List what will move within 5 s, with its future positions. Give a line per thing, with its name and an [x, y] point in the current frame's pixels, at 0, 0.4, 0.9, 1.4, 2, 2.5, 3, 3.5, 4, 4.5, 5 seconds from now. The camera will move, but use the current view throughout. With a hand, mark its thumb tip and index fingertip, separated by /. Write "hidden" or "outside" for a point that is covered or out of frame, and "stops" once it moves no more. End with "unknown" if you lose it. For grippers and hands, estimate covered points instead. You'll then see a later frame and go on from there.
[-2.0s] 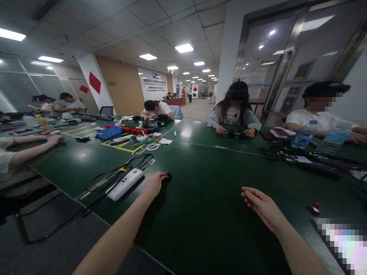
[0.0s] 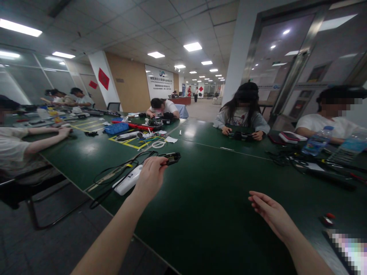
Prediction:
small black electronic device: [171, 158] [171, 157] [171, 158] [172, 159] [172, 159] [163, 175] [180, 175] [244, 199] [242, 203] [239, 202] [238, 200]
left hand: [165, 166]/[166, 161] [164, 166]/[166, 163] [164, 165]/[168, 164] [166, 167]/[171, 161] [164, 166]/[170, 159] [158, 176]/[164, 171] [175, 177]/[180, 171] [235, 203]/[242, 197] [234, 203]/[240, 199] [231, 201]/[236, 196] [232, 201]/[235, 193]
right hand: [254, 196]/[250, 192] [253, 196]/[250, 193] [254, 196]/[251, 193] [252, 196]/[250, 193] [254, 196]/[250, 192] [254, 196]/[249, 192] [256, 196]/[250, 193] [253, 197]/[248, 194] [243, 209]/[238, 201] [242, 208]/[238, 201] [241, 205]/[237, 200]

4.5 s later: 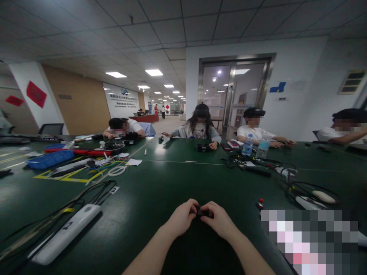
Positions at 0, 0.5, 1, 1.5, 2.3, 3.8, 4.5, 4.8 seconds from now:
small black electronic device: [201, 212] [200, 211] [200, 208] [200, 208] [200, 206] [165, 202] [129, 207] [130, 207]
small silver metal piece: hidden hidden [203, 204] [211, 197] [207, 201] hidden hidden hidden
left hand: [194, 215]/[199, 207] [195, 214]/[198, 204] [195, 214]/[198, 204] [195, 214]/[198, 203] [195, 206]/[197, 198] [164, 200]/[164, 201] [126, 205]/[127, 204] [127, 207]/[127, 206]
right hand: [203, 218]/[200, 212] [202, 216]/[199, 212] [204, 209]/[203, 207] [212, 198]/[210, 196] [209, 202]/[208, 200] [209, 206]/[205, 203] stops

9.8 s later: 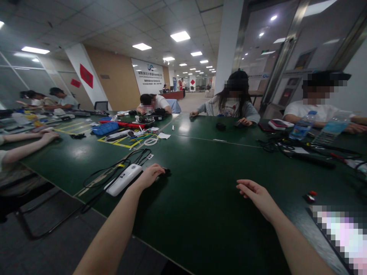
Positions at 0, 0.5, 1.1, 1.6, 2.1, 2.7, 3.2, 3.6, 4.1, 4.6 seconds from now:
small black electronic device: [166, 173] [167, 171] [163, 170] [157, 168] [153, 168] [202, 174] [231, 190] [232, 191] [228, 189] [226, 188]
left hand: [162, 171]/[165, 174] [163, 173]/[166, 174] [160, 174]/[163, 168] [154, 170]/[156, 167] [149, 170]/[152, 163] [198, 176]/[203, 169] [222, 192]/[229, 186] [223, 193]/[227, 186] stops
right hand: [241, 186]/[237, 182] [241, 185]/[237, 182] [241, 186]/[237, 182] [240, 186]/[236, 182] [240, 186]/[236, 182] [241, 186]/[237, 182] [240, 185]/[235, 183] [232, 198]/[228, 189] [232, 194]/[229, 188] [246, 180]/[244, 176]

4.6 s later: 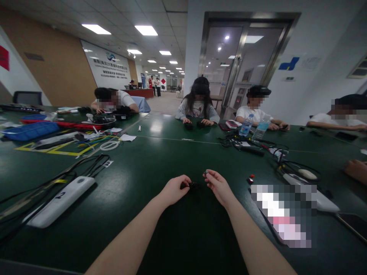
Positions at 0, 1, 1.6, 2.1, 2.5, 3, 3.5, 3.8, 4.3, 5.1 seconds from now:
small black electronic device: [191, 185] [193, 185] [193, 183] [192, 181] [194, 179] [175, 177] [114, 179] stops
small silver metal piece: [205, 175] [205, 175] [204, 174] [197, 177] [196, 177] hidden hidden hidden hidden hidden
left hand: [188, 189]/[191, 184] [188, 185]/[191, 181] [187, 184]/[190, 181] [189, 176]/[191, 175] [193, 179]/[194, 179] [174, 176]/[174, 178] [111, 173]/[108, 176] [114, 173]/[111, 177] [114, 175]/[113, 178] [112, 177]/[113, 179]
right hand: [208, 174]/[206, 171] [207, 174]/[205, 173] [206, 176]/[205, 171] [199, 181]/[199, 176] [198, 181]/[196, 175] [206, 176]/[202, 173] stops

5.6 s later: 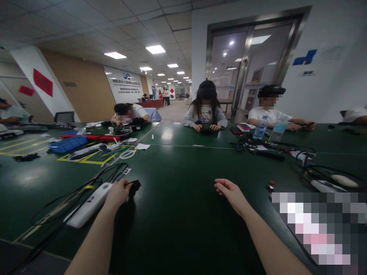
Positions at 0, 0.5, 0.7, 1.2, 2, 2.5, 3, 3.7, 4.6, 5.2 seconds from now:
left hand: [131, 184]/[130, 186] [131, 182]/[130, 185] [132, 183]/[131, 186] [131, 184]/[131, 186] [132, 184]/[132, 185] [133, 183]/[134, 182] [135, 185]/[136, 182] [135, 186]/[134, 183] [136, 183]/[136, 182] [136, 181]/[136, 181]

